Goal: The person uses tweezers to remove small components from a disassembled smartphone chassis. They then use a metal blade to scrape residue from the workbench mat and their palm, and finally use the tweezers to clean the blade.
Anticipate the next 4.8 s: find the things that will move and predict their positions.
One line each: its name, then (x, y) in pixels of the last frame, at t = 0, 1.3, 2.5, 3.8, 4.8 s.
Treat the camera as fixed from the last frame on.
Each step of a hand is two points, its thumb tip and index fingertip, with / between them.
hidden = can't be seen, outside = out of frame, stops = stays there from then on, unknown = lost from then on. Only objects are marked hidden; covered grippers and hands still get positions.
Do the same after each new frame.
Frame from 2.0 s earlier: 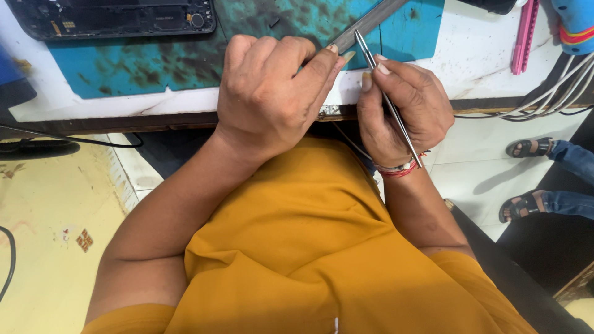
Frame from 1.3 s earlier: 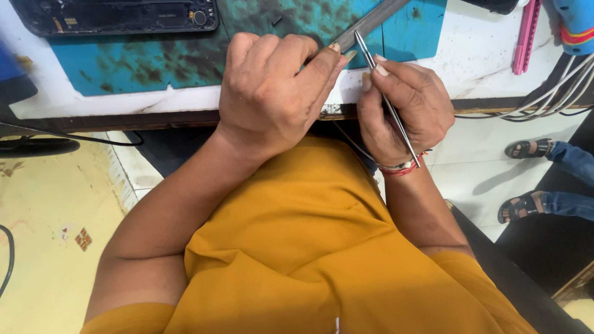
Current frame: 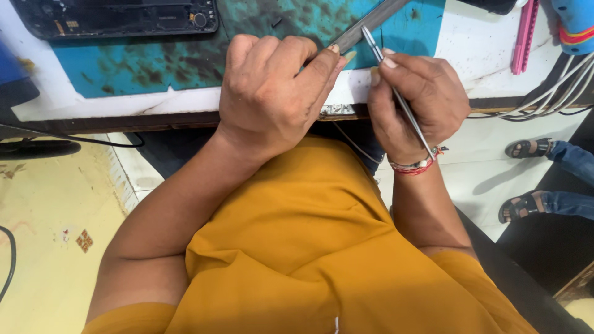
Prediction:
metal tweezers: (398, 93) (412, 74) (398, 97) (419, 96) (409, 91)
left hand: (344, 63)/(333, 54) (339, 62)/(334, 53) (338, 62)/(334, 52) (330, 56)/(341, 40) (330, 58)/(340, 42)
right hand: (384, 67)/(390, 59) (388, 46)/(402, 33) (376, 88)/(376, 80) (388, 70)/(400, 60) (378, 66)/(387, 58)

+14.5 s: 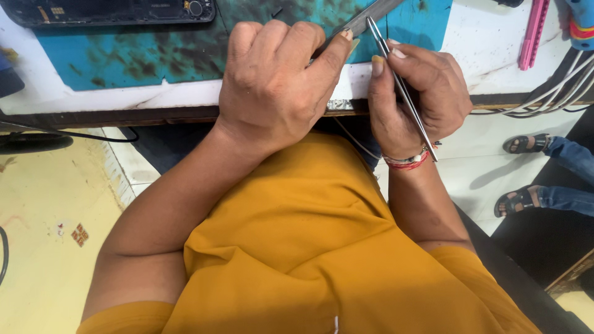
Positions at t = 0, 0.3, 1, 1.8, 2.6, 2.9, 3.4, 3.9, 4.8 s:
metal tweezers: (402, 89) (401, 89) (399, 88) (396, 90) (396, 89) (402, 89) (398, 71) (386, 66) (397, 60)
left hand: (334, 49)/(347, 32) (334, 51)/(346, 33) (333, 54)/(348, 32) (334, 51)/(346, 33) (333, 53)/(345, 34) (333, 53)/(343, 35) (327, 56)/(343, 36) (324, 59)/(339, 38) (326, 53)/(338, 38)
right hand: (378, 56)/(395, 58) (377, 56)/(392, 58) (375, 57)/(388, 60) (374, 54)/(389, 56) (374, 57)/(389, 56) (378, 60)/(396, 58) (373, 59)/(381, 26) (346, 86)/(371, 26) (350, 87)/(381, 19)

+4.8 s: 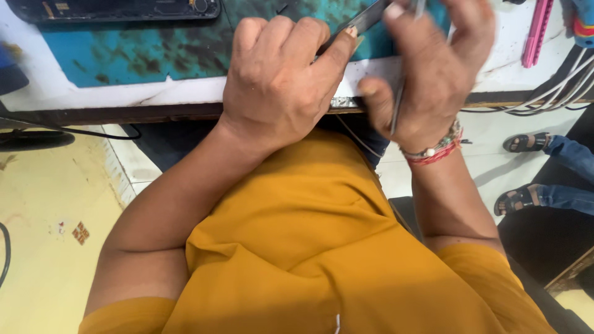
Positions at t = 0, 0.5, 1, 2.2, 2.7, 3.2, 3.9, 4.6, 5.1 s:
metal tweezers: (407, 58) (408, 58) (415, 63) (448, 78) (456, 67) (444, 69) (325, 44) (316, 34) (310, 42)
flat metal scalpel: (369, 16) (367, 17) (366, 20) (366, 20) (372, 16) (357, 24) stops
left hand: (336, 51)/(348, 35) (335, 53)/(350, 33) (335, 52)/(350, 33) (336, 50)/(346, 35) (343, 57)/(351, 31) (230, 31)/outside (245, 52)/(240, 31) (247, 63)/(251, 30) (253, 66)/(259, 27)
right hand: (360, 85)/(390, 16) (354, 90)/(383, 19) (382, 74)/(393, 21) (426, 97)/(442, 32) (431, 63)/(454, 33) (418, 57)/(440, 36) (304, 18)/(293, 5) (310, 7)/(293, 7) (307, 22)/(299, 20)

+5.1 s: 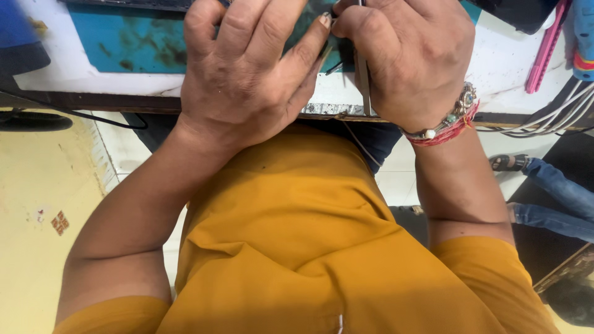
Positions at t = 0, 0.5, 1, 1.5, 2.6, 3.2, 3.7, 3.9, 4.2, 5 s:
metal tweezers: (362, 51) (384, 39) (369, 41) hidden (477, 85) (455, 93) stops
left hand: (291, 66)/(306, 29) (284, 56)/(306, 26) (287, 57)/(309, 27) (282, 57)/(306, 28) (286, 62)/(313, 29) stops
right hand: (363, 31)/(356, 29) (377, 17)/(373, 18) (379, 26)/(367, 20) unknown

